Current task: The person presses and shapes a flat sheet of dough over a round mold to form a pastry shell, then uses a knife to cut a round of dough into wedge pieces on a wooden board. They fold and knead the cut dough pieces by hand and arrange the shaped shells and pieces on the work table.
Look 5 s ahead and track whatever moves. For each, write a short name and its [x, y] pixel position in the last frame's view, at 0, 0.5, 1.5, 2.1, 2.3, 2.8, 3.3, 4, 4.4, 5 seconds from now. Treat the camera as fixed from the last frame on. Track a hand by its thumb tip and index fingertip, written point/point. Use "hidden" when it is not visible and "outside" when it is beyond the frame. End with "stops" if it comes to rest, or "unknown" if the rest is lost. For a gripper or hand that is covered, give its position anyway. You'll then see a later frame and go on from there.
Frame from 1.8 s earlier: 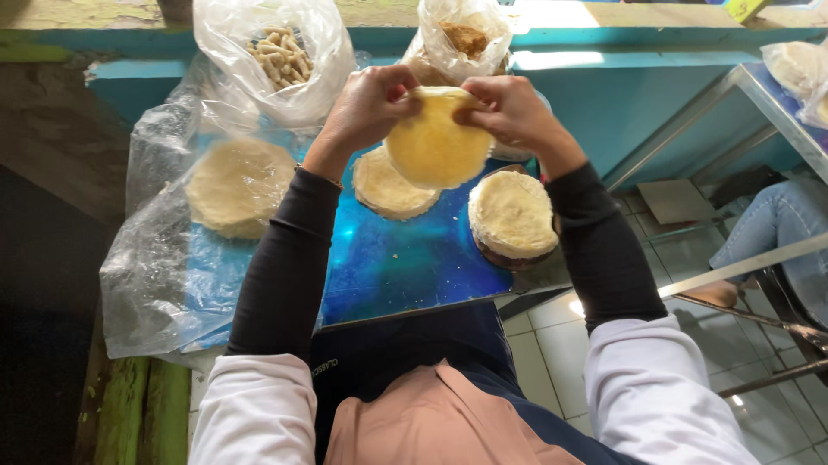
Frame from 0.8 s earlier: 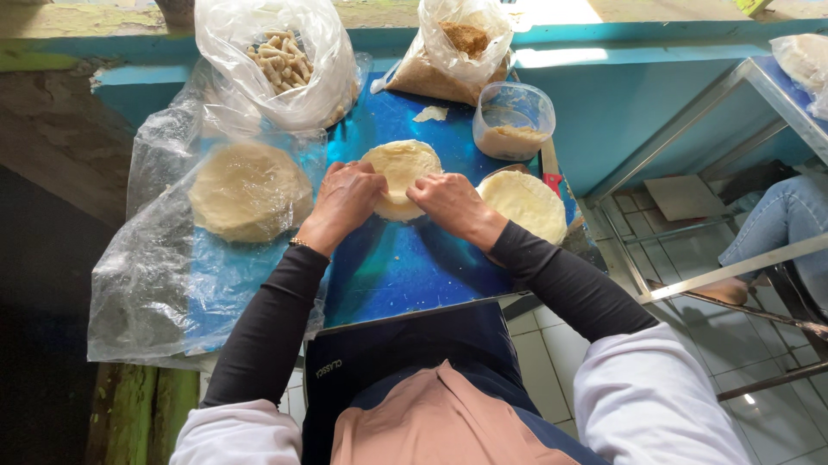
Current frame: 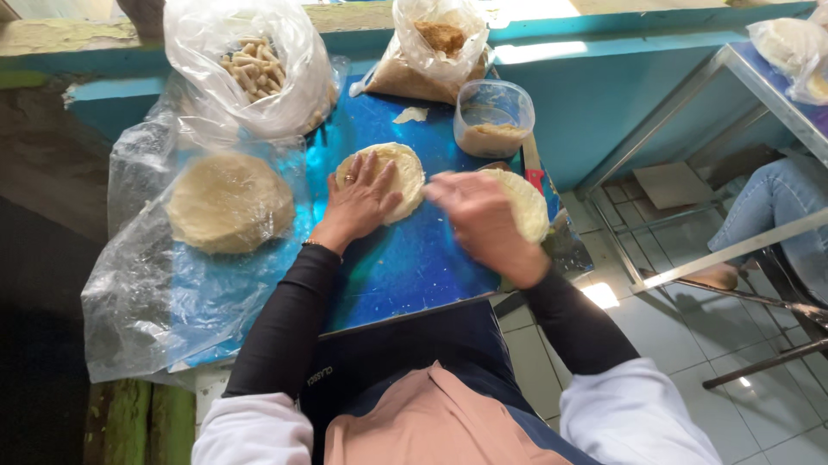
red-handled knife: [532, 165] [523, 173] [515, 234] [494, 261] [493, 264] [499, 264] [486, 225] [480, 207] [481, 204] [492, 226]
stack of dough sheets: [520, 205] [508, 213] [496, 218] [495, 224] [494, 224] [521, 192] [491, 208] [480, 201] stops
left hand: [398, 193]/[389, 160] [487, 239]/[497, 206] [461, 234]/[441, 216] [448, 262]/[430, 237] [442, 263]/[426, 237] [467, 242]/[485, 209] [457, 229]/[476, 202] [455, 213]/[476, 187] [455, 207]/[476, 181] [453, 201]/[477, 177]
right hand: [460, 205]/[445, 191] [525, 189]/[544, 193] [538, 282]/[542, 239] [531, 315]/[520, 261] [529, 314]/[519, 263] [539, 310]/[515, 258] [504, 263]/[495, 215] [503, 249]/[495, 205] [504, 241]/[494, 201] [518, 263]/[506, 223]

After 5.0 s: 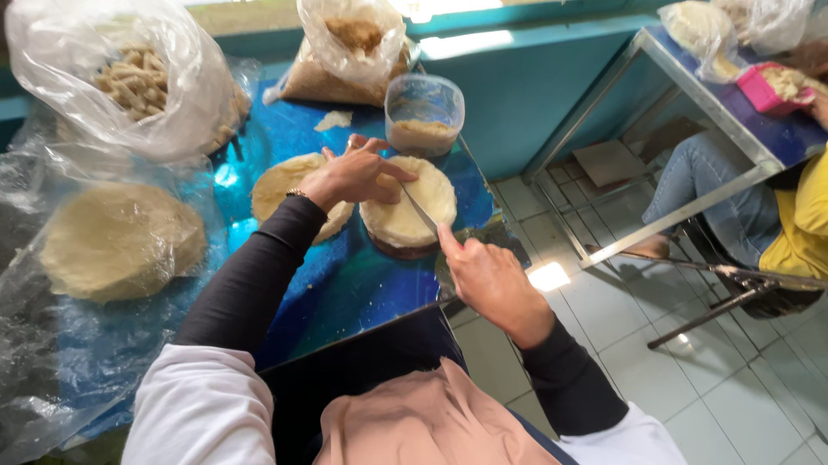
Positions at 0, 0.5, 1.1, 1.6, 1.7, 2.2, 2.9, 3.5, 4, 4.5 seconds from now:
red-handled knife: [433, 227] [454, 255] [474, 238] [425, 210] [423, 212] [421, 209] [474, 288] [500, 236] [431, 235] [436, 235]
left hand: [393, 204]/[415, 178] [397, 207]/[416, 180] [395, 187]/[389, 154] [386, 184]/[360, 177] [384, 184]/[360, 179] [386, 183]/[363, 179] [391, 181]/[370, 174] [390, 192]/[369, 168] [373, 198]/[355, 177] [378, 192]/[363, 169]
right hand: [461, 264]/[446, 224] [492, 311]/[474, 263] [502, 292]/[498, 246] [442, 246]/[439, 209] [441, 247]/[437, 210] [446, 242]/[433, 206] [499, 338]/[489, 290] [520, 286]/[520, 243] [455, 279]/[452, 236] [465, 282]/[457, 246]

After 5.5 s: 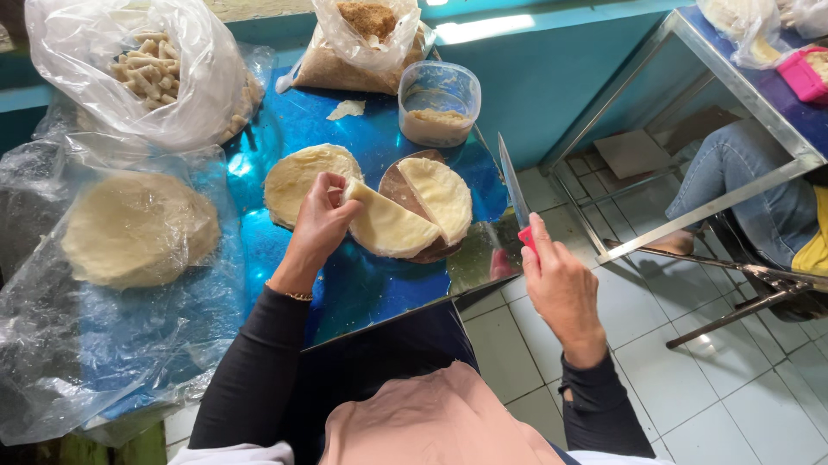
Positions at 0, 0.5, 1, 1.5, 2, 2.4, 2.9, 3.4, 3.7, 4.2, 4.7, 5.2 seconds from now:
red-handled knife: [520, 208] [484, 203] [489, 217] stops
half-round stack of dough sheets: [388, 225] [380, 219] [422, 239] [337, 163] [319, 110] [318, 114] [367, 126] [346, 145] [335, 261] [344, 269] stops
left hand: [359, 203]/[350, 184] [375, 206]/[381, 181] [429, 256]/[423, 196] [325, 157]/[314, 140] [313, 99]/[292, 86] [311, 105]/[296, 92] [363, 107]/[357, 87] [328, 130]/[326, 105] [323, 258]/[323, 225] [294, 126]/[294, 119] [227, 78]/[226, 78] [225, 89]/[229, 95]
right hand: [519, 253]/[527, 214] [484, 236]/[489, 200] [418, 249]/[428, 192] [374, 157]/[374, 132] [336, 101]/[336, 86] [333, 103]/[335, 88] [389, 122]/[388, 105] [378, 155]/[373, 127] [368, 256]/[351, 229] [487, 222]/[488, 204] [517, 230]/[519, 213] [529, 234]/[531, 220]

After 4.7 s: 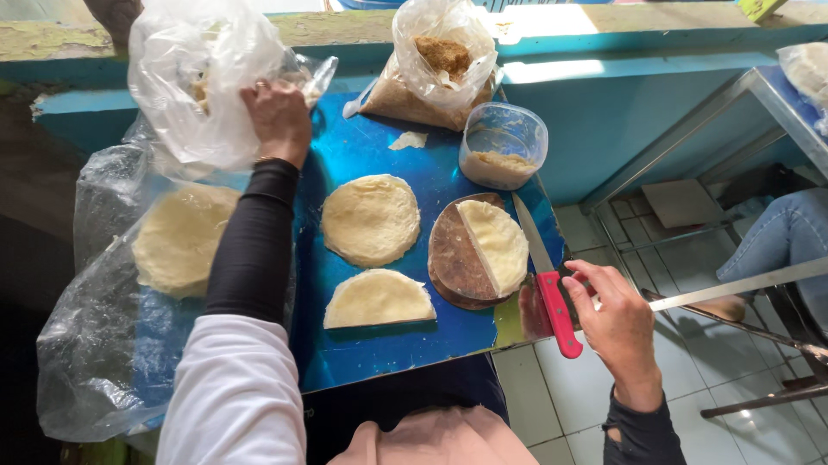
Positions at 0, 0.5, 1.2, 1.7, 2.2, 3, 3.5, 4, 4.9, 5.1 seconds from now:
red-handled knife: [546, 271] [546, 271] [544, 271] [543, 269] [561, 274] [507, 275] [491, 282] [496, 276] [483, 287] [484, 287]
stack of dough sheets: [497, 244] [497, 244] [497, 244] [495, 248] [523, 248] [468, 249] stops
white plastic bag of small rolls: [213, 84] [212, 89] [232, 94] stops
left hand: [295, 93]/[294, 92] [291, 104]/[294, 109] [463, 184]/[466, 174] [481, 233]/[479, 210] [515, 225]/[517, 181] [429, 253]/[415, 248] [422, 257]/[407, 248] [437, 244]/[430, 233] [445, 255]/[471, 237] [437, 266]/[469, 243]
right hand: [566, 281]/[570, 264] [577, 286]/[580, 271] [545, 291]/[555, 280] [528, 312]/[554, 277] [559, 307]/[573, 276] [519, 330]/[521, 286] [500, 337]/[497, 293] [508, 333]/[505, 289] [493, 341]/[487, 294] [499, 341]/[489, 294]

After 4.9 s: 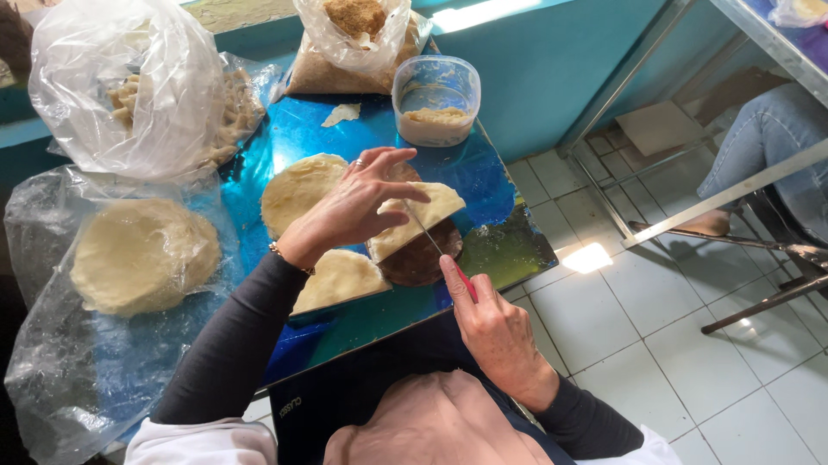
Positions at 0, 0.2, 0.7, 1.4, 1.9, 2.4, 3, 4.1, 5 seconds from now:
red-handled knife: [439, 248] [441, 247] [431, 244] [426, 247] [471, 284] [497, 227] [487, 253] stops
stack of dough sheets: [417, 216] [416, 216] [420, 213] [418, 205] [414, 197] [413, 197] [411, 203] [409, 228] [401, 210]
left hand: [404, 224]/[425, 201] [401, 237]/[427, 208] [406, 239]/[432, 204] [410, 229]/[436, 197] [402, 217]/[428, 189] [405, 198]/[379, 185] [402, 204]/[385, 180] [405, 182]/[417, 163] [417, 213]/[409, 151]
right hand: [466, 299]/[448, 254] [471, 298]/[450, 254] [471, 285]/[448, 241] [470, 273]/[448, 234] [536, 329]/[507, 283] [512, 261]/[506, 229] [424, 180]/[421, 162] [422, 227]/[395, 224] [432, 195]/[418, 163]

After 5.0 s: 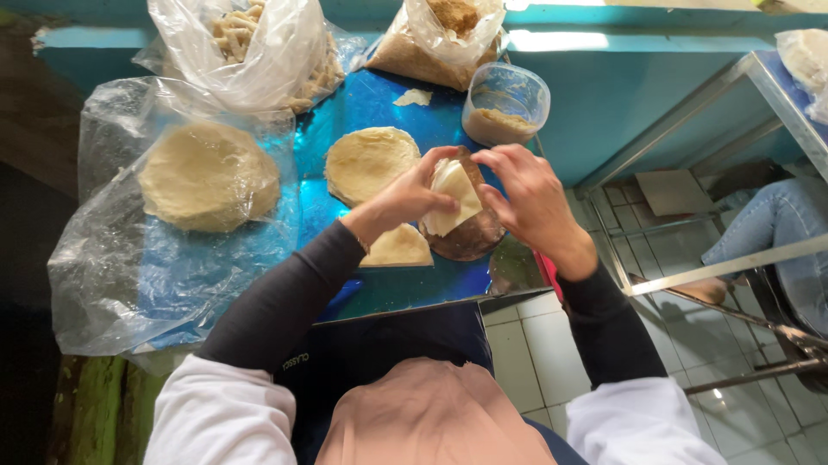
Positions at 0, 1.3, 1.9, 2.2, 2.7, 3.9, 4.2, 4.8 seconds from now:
red-handled knife: [546, 265] [532, 226] [536, 223] [540, 225] [602, 222] [502, 244] [486, 236] [481, 231]
stack of dough sheets: [452, 198] hidden [319, 267] stops
half-round stack of dough sheets: [399, 248] [399, 248] [383, 242] [383, 243] [523, 195] [464, 206] [462, 208] [457, 214]
left hand: [457, 207]/[462, 149] [357, 239]/[349, 223] [383, 244]/[360, 219] [385, 241]/[371, 204] [513, 188]/[502, 163] [444, 245]/[448, 186] [432, 222]/[439, 209] [439, 222]/[474, 206]
right hand: [480, 192]/[478, 158] [526, 216]/[533, 206] [523, 257]/[551, 228] [540, 252]/[553, 225] [596, 253]/[614, 227] [501, 283]/[506, 242] [487, 288]/[490, 246] [485, 289]/[485, 244]

